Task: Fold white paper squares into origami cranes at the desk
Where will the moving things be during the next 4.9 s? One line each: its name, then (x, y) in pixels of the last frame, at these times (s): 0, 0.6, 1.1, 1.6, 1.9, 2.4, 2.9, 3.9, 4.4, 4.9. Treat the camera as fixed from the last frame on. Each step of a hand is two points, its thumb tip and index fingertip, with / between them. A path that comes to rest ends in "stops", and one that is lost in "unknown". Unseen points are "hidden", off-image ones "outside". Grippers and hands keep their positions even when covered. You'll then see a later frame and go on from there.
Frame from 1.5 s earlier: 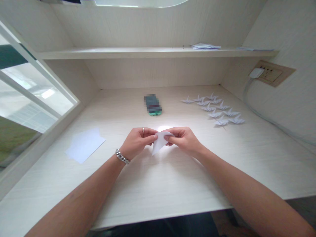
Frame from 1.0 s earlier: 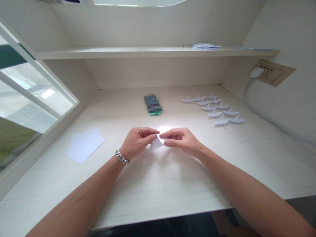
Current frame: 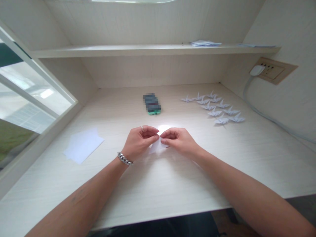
left hand: (160, 137)/(159, 133) (160, 137)/(158, 132) (162, 136)/(159, 132) (160, 136)/(160, 132) (161, 137)/(160, 133) (160, 137)/(160, 134) (160, 138)/(160, 137) (162, 137)/(160, 140) (162, 140)/(161, 144) (160, 137)/(161, 138)
right hand: (162, 142)/(160, 140) (162, 139)/(160, 139) (162, 139)/(159, 135) (166, 136)/(160, 132) (167, 137)/(163, 131) (167, 136)/(164, 132) (166, 137)/(164, 132) (161, 139)/(161, 134) (162, 138)/(163, 136) (163, 136)/(163, 135)

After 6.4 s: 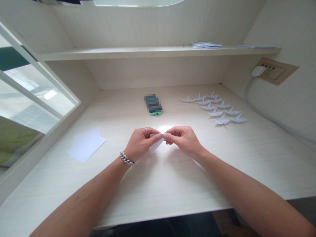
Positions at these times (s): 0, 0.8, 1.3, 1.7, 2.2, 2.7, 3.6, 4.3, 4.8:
folded white paper: (157, 142) (156, 144) (159, 142) (157, 139) (156, 137) (159, 142) (156, 137) (150, 133) (162, 141)
left hand: (163, 135)/(162, 139) (164, 137)/(162, 141) (161, 133)/(160, 140) (158, 131)/(155, 135) (157, 129)/(155, 134) (162, 136)/(160, 141) (157, 130)/(155, 134) (150, 126)/(148, 128) (162, 135)/(160, 139)
right hand: (163, 136)/(163, 137) (162, 137)/(164, 143) (164, 136)/(165, 141) (165, 134)/(168, 139) (166, 133)/(168, 139) (164, 137)/(166, 143) (166, 134)/(167, 140) (171, 136)/(171, 138) (168, 138)/(168, 142)

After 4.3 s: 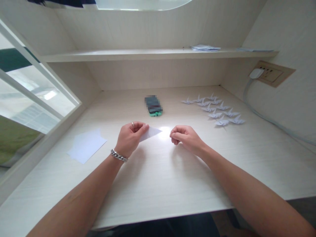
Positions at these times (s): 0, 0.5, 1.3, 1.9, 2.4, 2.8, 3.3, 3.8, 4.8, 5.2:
folded white paper: (151, 133) (162, 141) (163, 147) (172, 138) (170, 139) (165, 133) (163, 132) (163, 134) (162, 132) (158, 131)
left hand: (151, 126)/(149, 129) (163, 135)/(160, 139) (162, 139)/(162, 145) (156, 138)/(158, 142) (160, 141)/(161, 143) (160, 134)/(159, 138) (160, 133)/(156, 131) (162, 138)/(161, 140) (163, 135)/(156, 134) (162, 133)/(157, 134)
right hand: (171, 136)/(172, 139) (168, 139)/(168, 143) (165, 134)/(167, 138) (174, 124)/(177, 129) (173, 124)/(176, 129) (166, 133)/(165, 133) (169, 132)/(166, 128) (164, 134)/(163, 137) (166, 134)/(164, 135) (162, 138)/(158, 136)

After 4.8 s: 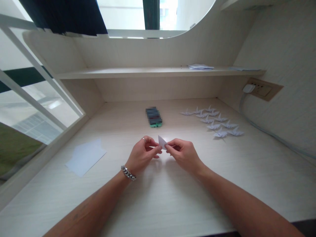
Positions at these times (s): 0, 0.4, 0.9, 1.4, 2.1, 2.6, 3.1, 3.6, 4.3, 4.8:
folded white paper: (162, 144) (159, 143) (159, 143) (163, 145) (157, 146) (158, 147) (168, 148) (169, 149) (165, 145) (164, 146)
left hand: (163, 147)/(157, 146) (162, 146)/(157, 146) (161, 146)/(158, 145) (165, 149)/(159, 146) (160, 148)/(160, 137) (159, 146)/(160, 138) (164, 145)/(164, 141) (165, 147)/(162, 148) (165, 147)/(163, 138) (165, 147)/(165, 139)
right hand: (166, 146)/(164, 147) (162, 150)/(159, 148) (163, 148)/(161, 147) (166, 148)/(163, 146) (165, 151)/(160, 146) (165, 150)/(161, 146) (169, 147)/(164, 144) (165, 149)/(166, 145) (167, 144)/(167, 134) (168, 142)/(163, 139)

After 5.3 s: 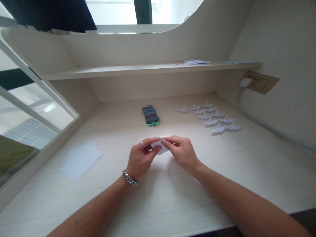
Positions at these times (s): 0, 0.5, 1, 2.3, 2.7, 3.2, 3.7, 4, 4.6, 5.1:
folded white paper: (160, 146) (162, 146) (161, 146) (162, 147) (162, 149) (162, 150) (161, 153) (161, 154) (162, 150) (157, 148)
left hand: (162, 148)/(161, 140) (164, 149)/(160, 141) (161, 146)/(159, 137) (161, 152)/(156, 157) (161, 150)/(156, 156) (162, 148)/(157, 154) (157, 142)/(153, 151) (161, 146)/(156, 154) (162, 151)/(159, 158) (162, 148)/(158, 152)
right hand: (162, 141)/(158, 141) (164, 139)/(162, 142) (162, 145)/(164, 150) (162, 147)/(166, 150) (161, 149)/(165, 152) (160, 147)/(165, 150) (159, 151)/(166, 154) (160, 151)/(166, 155) (160, 144)/(161, 147) (159, 145)/(162, 150)

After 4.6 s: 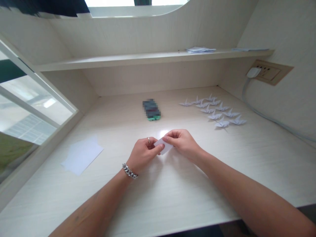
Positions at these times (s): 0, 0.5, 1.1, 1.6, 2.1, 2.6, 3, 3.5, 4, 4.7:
left hand: (164, 146)/(161, 153) (163, 143)/(160, 147) (163, 142)/(161, 142) (163, 142)/(159, 143) (162, 143)/(161, 139) (162, 142)/(159, 138) (162, 142)/(159, 142) (160, 139)/(152, 136) stops
right hand: (162, 138)/(163, 142) (160, 140)/(164, 145) (161, 143)/(163, 148) (161, 144)/(162, 150) (161, 145)/(156, 144) (161, 141)/(159, 138) (162, 140)/(159, 140) (158, 144)/(160, 142) (160, 138)/(161, 141) (169, 126)/(167, 133)

